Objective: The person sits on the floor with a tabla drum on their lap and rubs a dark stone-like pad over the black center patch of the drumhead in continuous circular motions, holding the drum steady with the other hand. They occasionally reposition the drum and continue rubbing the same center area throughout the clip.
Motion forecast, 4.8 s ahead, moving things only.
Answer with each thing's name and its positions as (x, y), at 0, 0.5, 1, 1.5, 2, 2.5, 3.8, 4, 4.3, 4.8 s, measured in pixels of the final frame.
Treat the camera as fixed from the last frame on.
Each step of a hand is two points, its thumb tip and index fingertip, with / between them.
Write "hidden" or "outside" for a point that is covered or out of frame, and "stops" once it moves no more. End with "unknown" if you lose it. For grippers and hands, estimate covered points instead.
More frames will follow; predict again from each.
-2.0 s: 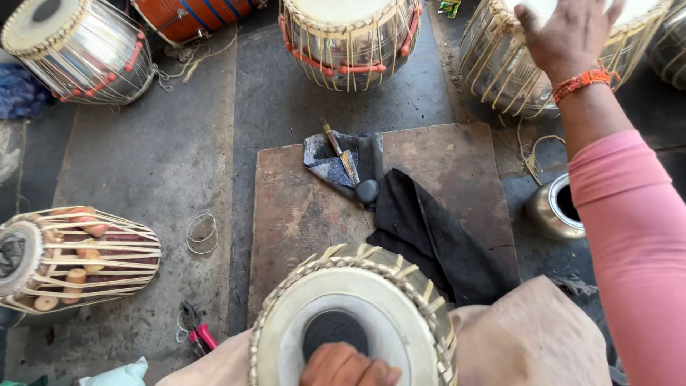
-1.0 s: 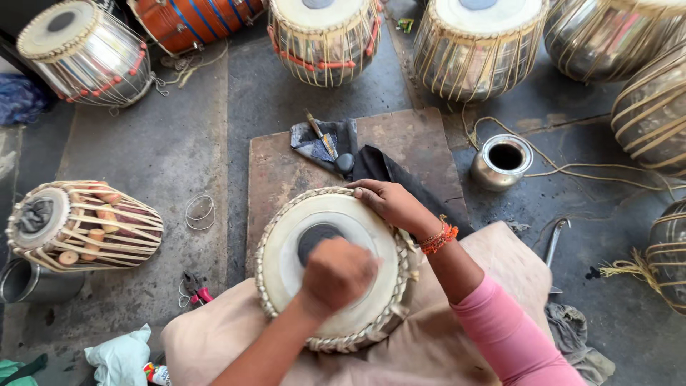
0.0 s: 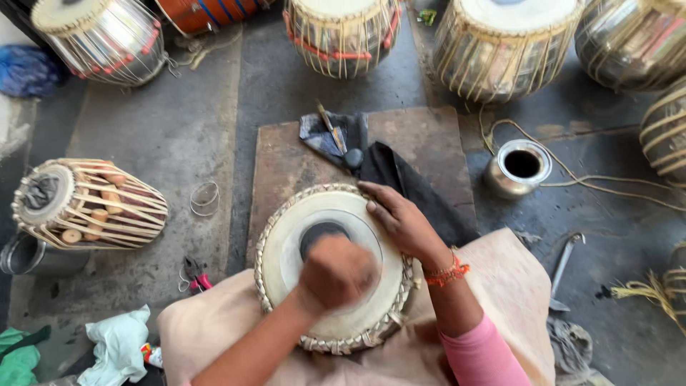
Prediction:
tabla drum with cream head, black center patch and braided rim: (334, 267) (336, 265) (339, 264) (339, 264) (339, 261) (342, 257) (339, 262) (338, 266) (332, 265) (354, 264)
small pale rubbing stone: (311, 203) (309, 206) (365, 271) (319, 212) hidden hidden hidden hidden hidden hidden
left hand: (329, 213)/(319, 222) (328, 212)/(320, 211) (328, 214)/(315, 210) (335, 212)/(324, 214) (353, 232)/(333, 212) (344, 210)/(329, 201) (358, 199)/(345, 195) (362, 198)/(350, 189) (355, 183)/(339, 159) (322, 203)/(329, 184)
right hand: (368, 207)/(360, 184) (372, 201)/(364, 181) (372, 201)/(365, 182) (374, 198)/(365, 181) (377, 197)/(368, 180) (380, 194)/(371, 178) (376, 198)/(367, 183) (372, 203)/(362, 185) (367, 230)/(368, 190) (329, 249)/(343, 241)

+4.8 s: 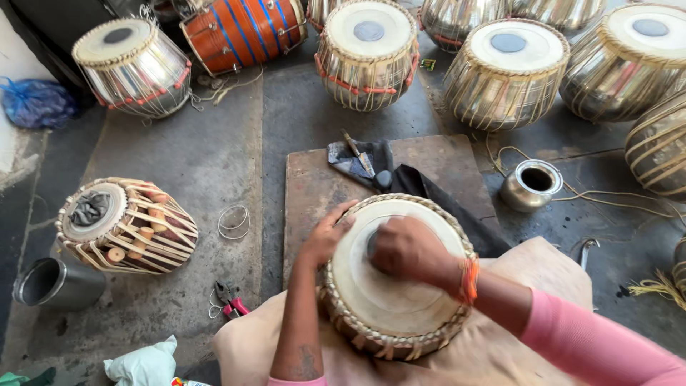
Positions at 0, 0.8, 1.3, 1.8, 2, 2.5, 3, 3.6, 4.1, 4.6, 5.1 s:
tabla drum with cream head, black center patch and braided rim: (397, 274) (402, 272) (391, 255) (389, 265) (392, 270) (401, 270) (399, 273) (398, 273) (403, 271) stops
left hand: (365, 216)/(364, 200) (355, 211)/(361, 202) (347, 193)/(351, 191) (354, 196)/(364, 190) (355, 204)/(364, 195) (360, 209)/(366, 198) (358, 208)/(367, 199) (353, 208)/(362, 201) (349, 209)/(361, 199) (343, 203)/(359, 202) (343, 204)/(358, 201)
right hand: (377, 258)/(390, 249) (368, 242)/(370, 235) (362, 228)/(373, 224) (362, 237)/(372, 232) (364, 252)/(373, 241) (378, 246)/(380, 232) (383, 278)/(389, 267) (361, 259)/(367, 250) (347, 248)/(349, 240) (344, 255)/(341, 246) (344, 253)/(339, 246)

